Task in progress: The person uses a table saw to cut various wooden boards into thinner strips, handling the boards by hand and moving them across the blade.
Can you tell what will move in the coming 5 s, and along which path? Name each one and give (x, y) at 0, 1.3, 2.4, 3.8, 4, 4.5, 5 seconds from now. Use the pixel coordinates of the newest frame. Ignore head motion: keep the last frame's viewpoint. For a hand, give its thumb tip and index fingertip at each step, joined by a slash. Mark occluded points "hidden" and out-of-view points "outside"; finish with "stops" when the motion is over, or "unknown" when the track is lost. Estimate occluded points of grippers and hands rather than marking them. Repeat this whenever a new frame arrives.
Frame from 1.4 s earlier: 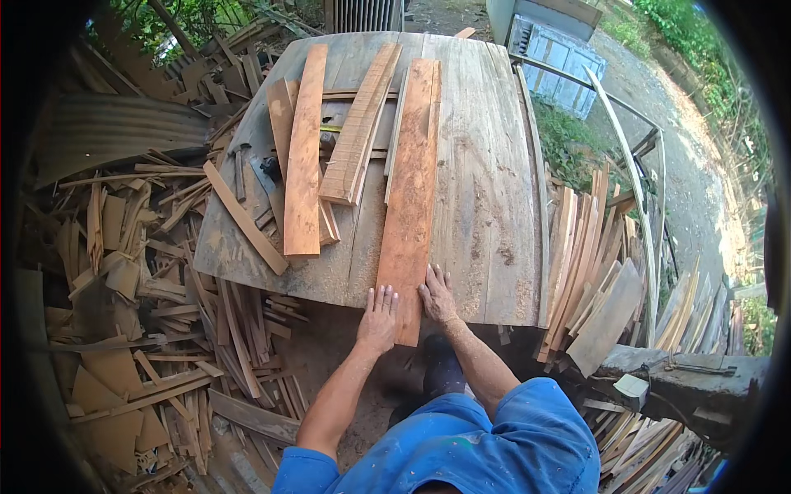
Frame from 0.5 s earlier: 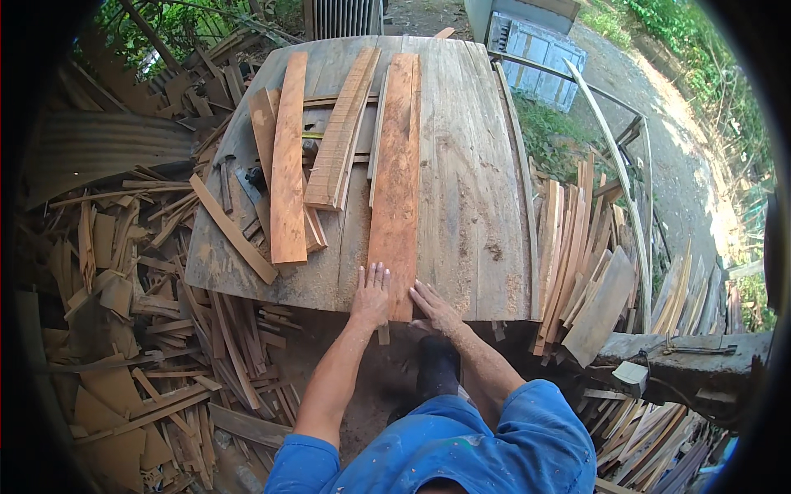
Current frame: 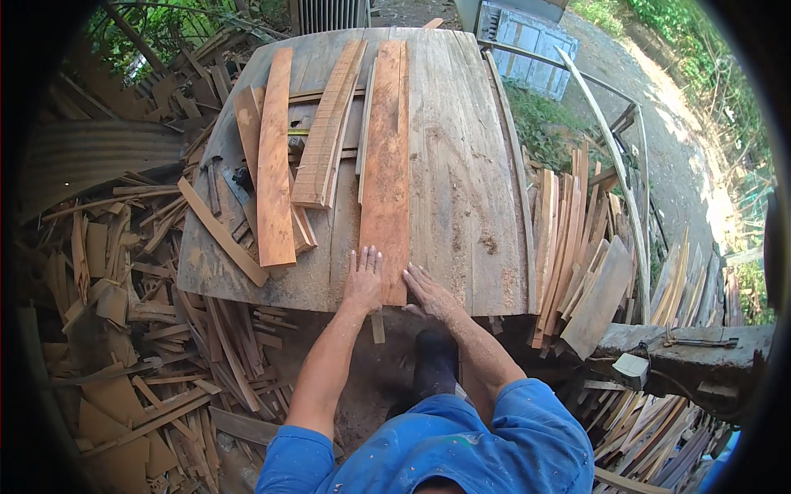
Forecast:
reddish wooden board: (387, 163) (392, 139) (396, 120) (394, 105) (391, 103) (395, 96) (395, 91)
left hand: (377, 304)/(377, 254) (364, 263)/(370, 211) (363, 235)/(368, 183) (361, 202)/(370, 154) (362, 198)/(370, 150) (359, 187)/(370, 142) (360, 174)/(371, 132)

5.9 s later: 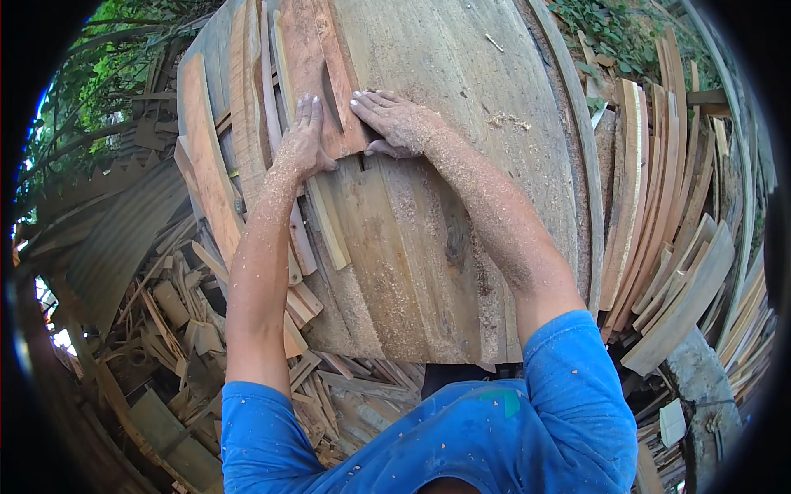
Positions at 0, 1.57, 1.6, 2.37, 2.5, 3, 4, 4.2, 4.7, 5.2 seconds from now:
reddish wooden board: (309, 56) hidden hidden outside outside (207, 22) (205, 218) (213, 210) (219, 226) (219, 226)
thin wooden strip: hidden outside outside (348, 3) outside outside outside outside (502, 130) (369, 243)

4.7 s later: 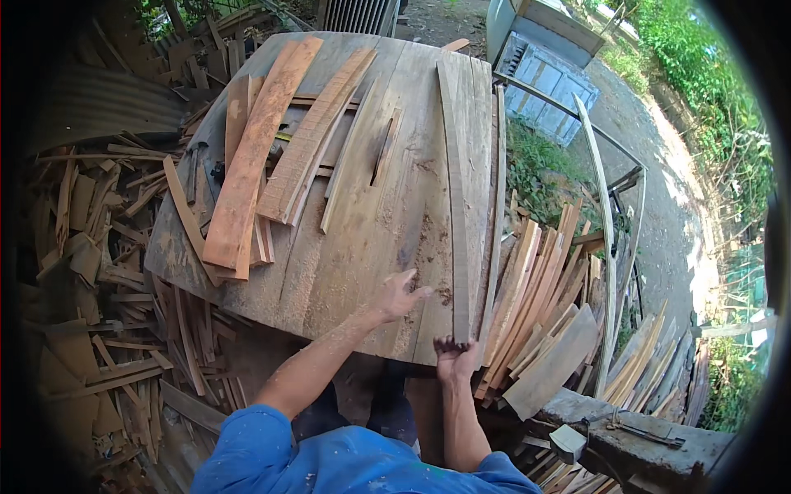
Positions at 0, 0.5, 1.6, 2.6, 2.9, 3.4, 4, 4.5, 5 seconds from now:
thin wooden strip: (457, 198) (401, 189) (171, 309) hidden hidden hidden hidden hidden hidden
wide saw-marked board: hidden hidden hidden (410, 415) (407, 406) (403, 412) (394, 429) (401, 464) (350, 413)
left hand: (426, 290)/(410, 272) (358, 356)/(347, 337) (196, 366)/(175, 360) (324, 474)/(319, 458) (319, 473)/(313, 460) (315, 473)/(309, 461) (321, 477)/(315, 464) (365, 480)/(378, 475) (316, 452)/(314, 431)
right hand: (469, 340)/(457, 339) (399, 395)/(393, 387) (328, 423)/(333, 413) (406, 459)/(411, 454) (417, 434)/(429, 429) (412, 440)/(425, 434) (396, 456)/(406, 454) outside/(413, 485) (372, 418)/(388, 393)

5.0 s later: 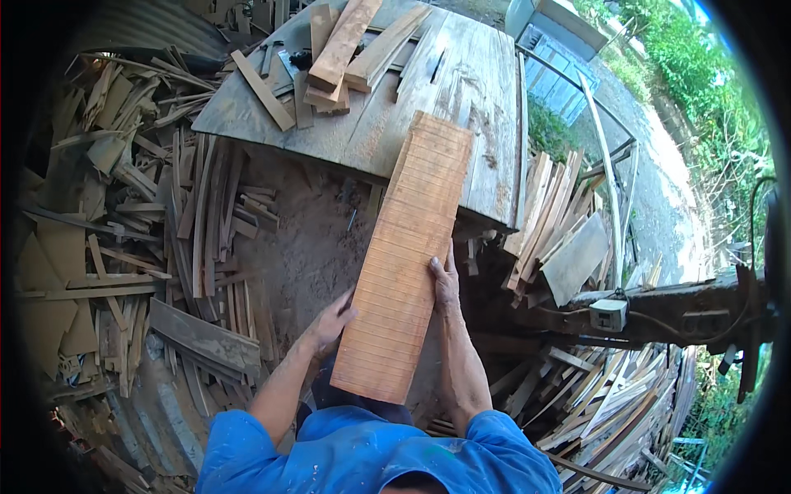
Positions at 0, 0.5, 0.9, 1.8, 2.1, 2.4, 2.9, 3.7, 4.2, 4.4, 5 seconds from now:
wide saw-marked board: (408, 253) (410, 208) (397, 186) (403, 167) (404, 163) (407, 160) (411, 151) (412, 140) (415, 130) (413, 132) (416, 119)
left hand: (357, 309)/(356, 287) (362, 284)/(359, 276) (341, 259)/(343, 255) (348, 237)/(349, 237) (353, 228)/(351, 228) (357, 224)/(351, 222) (360, 266)/(369, 223) (361, 241)/(375, 196) (366, 224)/(380, 179) unknown
right hand: (432, 257)/(446, 238) (432, 205)/(448, 193) (417, 185)/(439, 176) (425, 163)/(442, 157) (427, 160)/(444, 154) (429, 156)/(446, 150) (430, 153)/(447, 147) (431, 139)/(448, 135) (434, 128)/(450, 125) (435, 124)/(450, 120) (438, 109)/(452, 109)

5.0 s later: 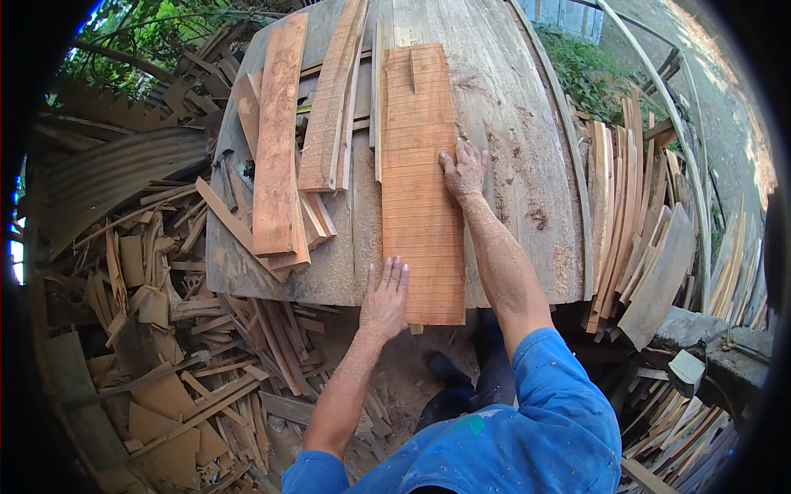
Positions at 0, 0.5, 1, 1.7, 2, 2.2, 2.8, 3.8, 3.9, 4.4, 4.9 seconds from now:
wide saw-marked board: (420, 180) (420, 159) (423, 146) (421, 128) (421, 119) (418, 114) (421, 99) (419, 69) (417, 67) (415, 57) (414, 48)
right hand: (442, 154)/(460, 139) (436, 136)/(456, 120) (448, 292)/(457, 246) unknown

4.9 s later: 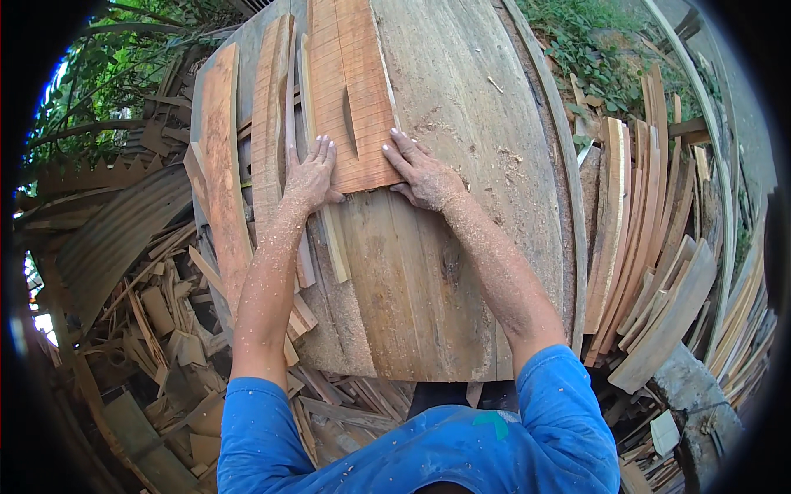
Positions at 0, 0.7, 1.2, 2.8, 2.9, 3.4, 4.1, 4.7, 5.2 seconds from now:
wide saw-marked board: (350, 79) (354, 67) (355, 63) (379, 34) (382, 31) (384, 24) (372, 21) (372, 31) (441, 204)
narrow saw-marked plank: hidden hidden hidden (326, 8) outside (255, 16) (193, 213) (210, 216) (210, 216)
right hand: (395, 186)/(388, 143) (390, 166)/(381, 134) (394, 161)/(380, 131) (424, 141)/(436, 101) (421, 144)/(435, 102) (428, 141)/(440, 101) (428, 122)/(446, 89) (408, 112)/(442, 85) (476, 353)/(494, 333)

